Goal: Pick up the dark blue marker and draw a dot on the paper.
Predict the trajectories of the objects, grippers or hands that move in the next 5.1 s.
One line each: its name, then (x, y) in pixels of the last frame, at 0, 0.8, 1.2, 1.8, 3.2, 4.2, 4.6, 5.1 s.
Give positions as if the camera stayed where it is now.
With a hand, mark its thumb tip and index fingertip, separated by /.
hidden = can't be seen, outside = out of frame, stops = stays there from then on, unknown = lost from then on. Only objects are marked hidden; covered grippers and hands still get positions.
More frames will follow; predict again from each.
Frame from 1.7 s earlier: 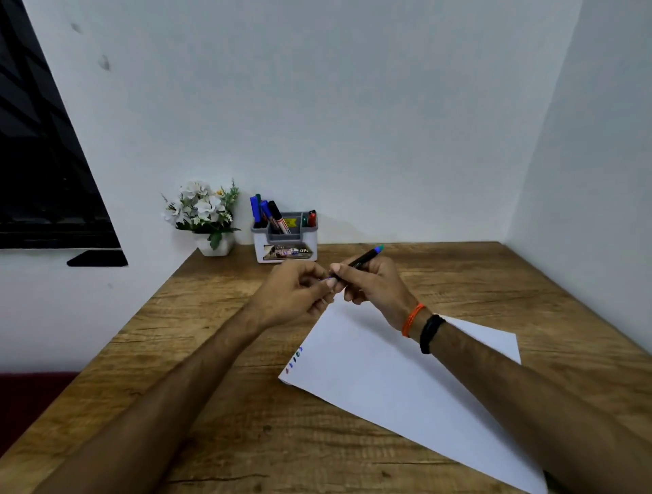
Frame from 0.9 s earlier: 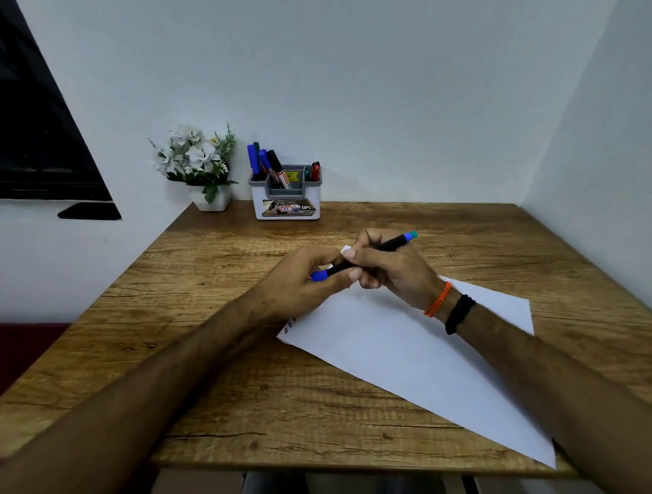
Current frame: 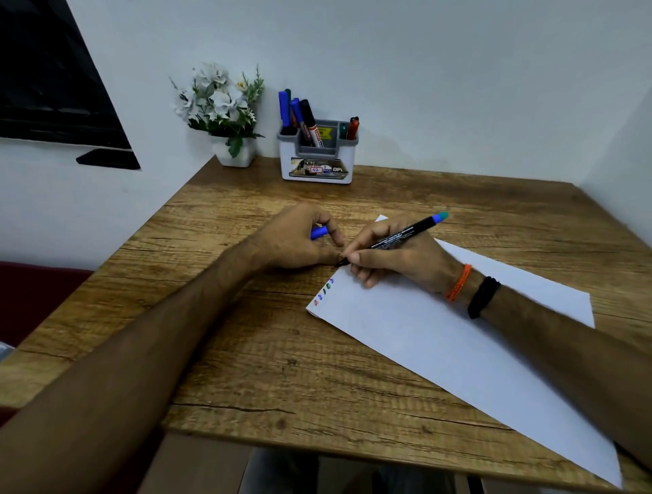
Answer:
dark blue marker: (395, 239) (389, 236) (388, 236) (388, 238) (389, 236) (414, 209) (398, 214) (384, 216)
dark blue marker cap: (320, 232) (318, 231) (318, 230) (318, 231) (318, 231) (328, 222) (334, 222) (335, 218)
left hand: (343, 254)/(341, 244) (343, 260)/(341, 244) (343, 258)/(341, 244) (342, 258)/(340, 244) (342, 260)/(341, 246) (339, 224)/(344, 220) (346, 226)/(351, 220) (347, 223)/(352, 216)
right hand: (349, 256)/(346, 256) (351, 258)/(347, 258) (351, 258)/(346, 259) (352, 261)/(346, 261) (353, 259)/(347, 258) (393, 205)/(384, 208) (379, 211)/(372, 212) (389, 202)/(384, 215)

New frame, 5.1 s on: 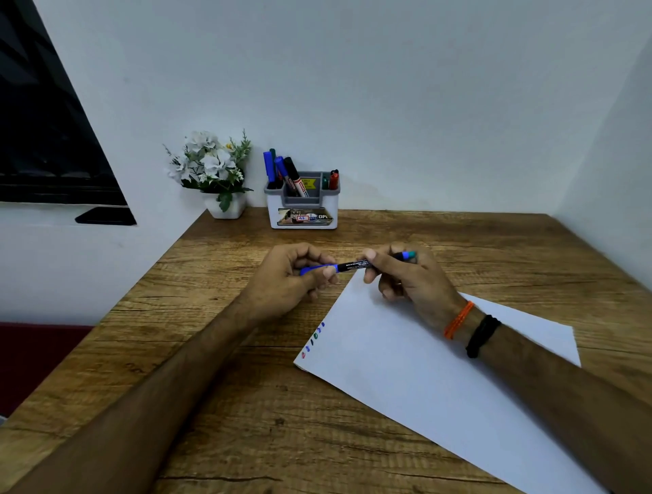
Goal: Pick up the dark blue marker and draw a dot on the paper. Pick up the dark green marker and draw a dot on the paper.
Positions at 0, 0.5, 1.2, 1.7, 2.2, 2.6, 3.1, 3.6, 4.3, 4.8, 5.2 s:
dark blue marker: (365, 264) (362, 267) (295, 204) (266, 140) (276, 180) (272, 182) stops
dark blue marker cap: (318, 269) (317, 272) (277, 164) (258, 113) (268, 163) (261, 165) stops
dark green marker: (326, 185) (326, 185) (326, 185) (326, 185) (326, 185) (326, 185) (328, 183) (330, 138) (386, 221) (390, 269) (390, 283)
dark green marker cap: (326, 178) (326, 178) (326, 178) (326, 178) (326, 178) (326, 178) (327, 176) (309, 111) (346, 233) (340, 283) (342, 299)
left hand: (330, 272)/(335, 265) (330, 273)/(333, 267) (282, 168)/(272, 161) (267, 115)/(253, 109) (272, 168)/(263, 146) (320, 179)/(314, 165) (329, 182)/(323, 172) (316, 111)/(311, 101) (344, 247)/(346, 242) (370, 278)/(371, 292) (377, 293)/(369, 309)
right hand: (367, 250)/(364, 264) (364, 256)/(360, 268) (307, 226)/(316, 225) (323, 210)/(324, 192) (329, 214)/(327, 202) (333, 216)/(331, 206) (341, 240)/(340, 237) (338, 242)/(341, 241) (349, 223)/(346, 240) (363, 257)/(363, 276) (366, 276)/(356, 271)

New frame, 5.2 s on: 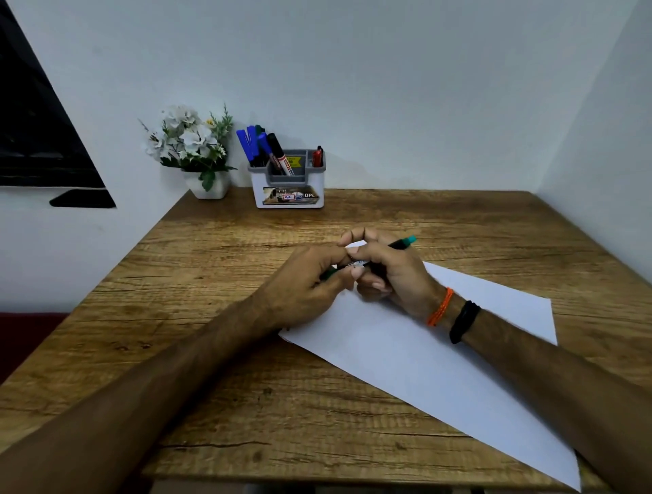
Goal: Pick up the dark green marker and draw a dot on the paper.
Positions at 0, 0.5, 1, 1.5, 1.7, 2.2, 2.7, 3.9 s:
dark green marker cap: (328, 273) (325, 275) (285, 261) stops
left hand: (362, 265)/(354, 283) (368, 267)/(368, 275) (315, 278)/(324, 268) (318, 279)/(322, 268) stops
right hand: (351, 250)/(341, 246) (354, 248)/(336, 242) (339, 250)/(328, 269) (326, 273)/(324, 272) (326, 276)/(320, 276) stops

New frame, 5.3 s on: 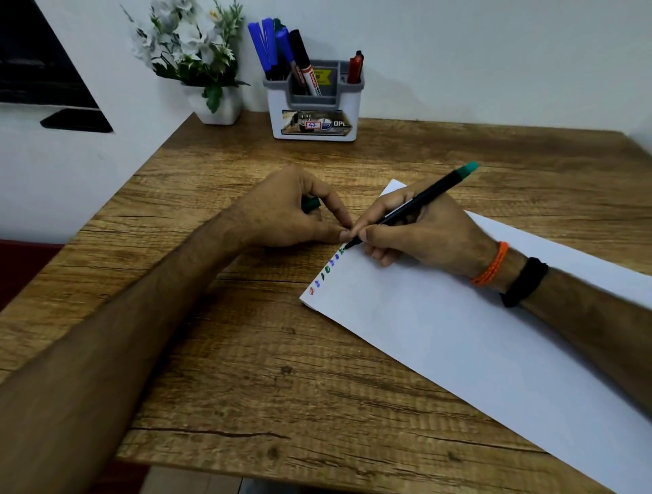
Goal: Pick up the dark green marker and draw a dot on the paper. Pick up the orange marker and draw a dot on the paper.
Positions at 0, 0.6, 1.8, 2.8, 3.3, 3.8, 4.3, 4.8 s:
dark green marker: (413, 205) (430, 188) (403, 187) (388, 184) (349, 159) (273, 22) (270, 43) (281, 62)
dark green marker cap: (311, 204) (311, 204) (324, 190) (325, 183) (308, 126) outside outside (273, 36)
left hand: (349, 234)/(350, 222) (354, 234)/(351, 223) (344, 198)/(350, 181) (365, 190)/(355, 174) (332, 131)/(315, 118) outside outside (274, 48)/(264, 2)
right hand: (362, 231)/(354, 232) (369, 196)/(374, 195) (388, 173)/(370, 178) (402, 161)/(427, 191) (367, 171)/(372, 182) (331, 108)/(344, 97) (339, 112)/(343, 91) (341, 120)/(341, 95)

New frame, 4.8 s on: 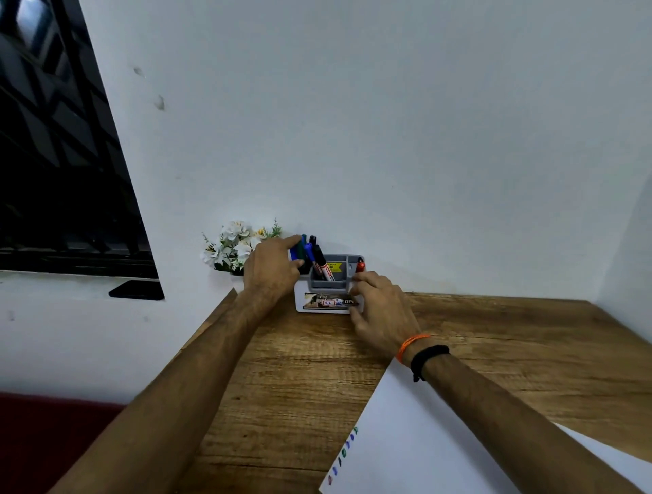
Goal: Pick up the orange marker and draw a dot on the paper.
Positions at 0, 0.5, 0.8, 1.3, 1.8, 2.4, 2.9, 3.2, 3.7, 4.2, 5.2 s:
orange marker: (361, 269) (361, 269) (361, 269) (367, 243) (409, 294) (424, 375) (427, 383) (430, 381) (433, 377) (414, 380) (411, 375)
orange marker cap: (361, 265) (361, 265) (361, 265) (351, 215) (367, 317) (371, 363) (375, 408) (373, 408) (333, 382) (325, 384) (327, 384)
left hand: (301, 258)/(296, 231) (352, 266)/(344, 256) (378, 271)/(350, 259) (362, 215)/(354, 209) (357, 319)/(358, 315) (396, 393)/(394, 400) (410, 400)/(414, 405) (420, 399)/(422, 402) (383, 398)/(373, 386) (359, 403)/(369, 392) (370, 409)/(373, 397)
right hand: (350, 306)/(349, 287) (367, 307)/(367, 303) (370, 327)/(370, 329) (361, 327)/(371, 325) (380, 290)/(364, 310) (390, 362)/(403, 391) (393, 362)/(428, 394) (398, 360)/(430, 388) (416, 382)/(381, 378) (375, 395)/(363, 401) (374, 404)/(368, 406)

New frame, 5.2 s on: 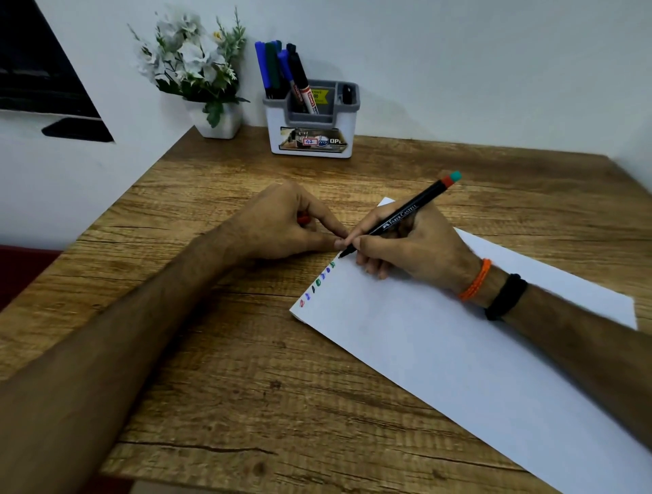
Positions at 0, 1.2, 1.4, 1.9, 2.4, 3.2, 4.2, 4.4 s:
orange marker: (400, 215) (400, 215) (399, 216) (400, 214) (401, 214) (401, 213) (420, 191) (421, 190)
orange marker cap: (304, 219) (304, 219) (304, 219) (304, 219) (304, 219) (304, 219) (314, 193) (316, 193)
left hand: (352, 243)/(356, 234) (348, 242)/(353, 233) (348, 242)/(353, 233) (346, 243)/(352, 234) (347, 243)/(354, 233) (348, 243)/(354, 233) (327, 204)/(334, 184) (333, 205)/(346, 192)
right hand: (356, 240)/(349, 242) (355, 241)/(348, 241) (354, 242)/(347, 242) (355, 241)/(348, 242) (356, 240)/(348, 242) (360, 241)/(351, 242) (397, 180)/(373, 183) (412, 183)/(374, 182)

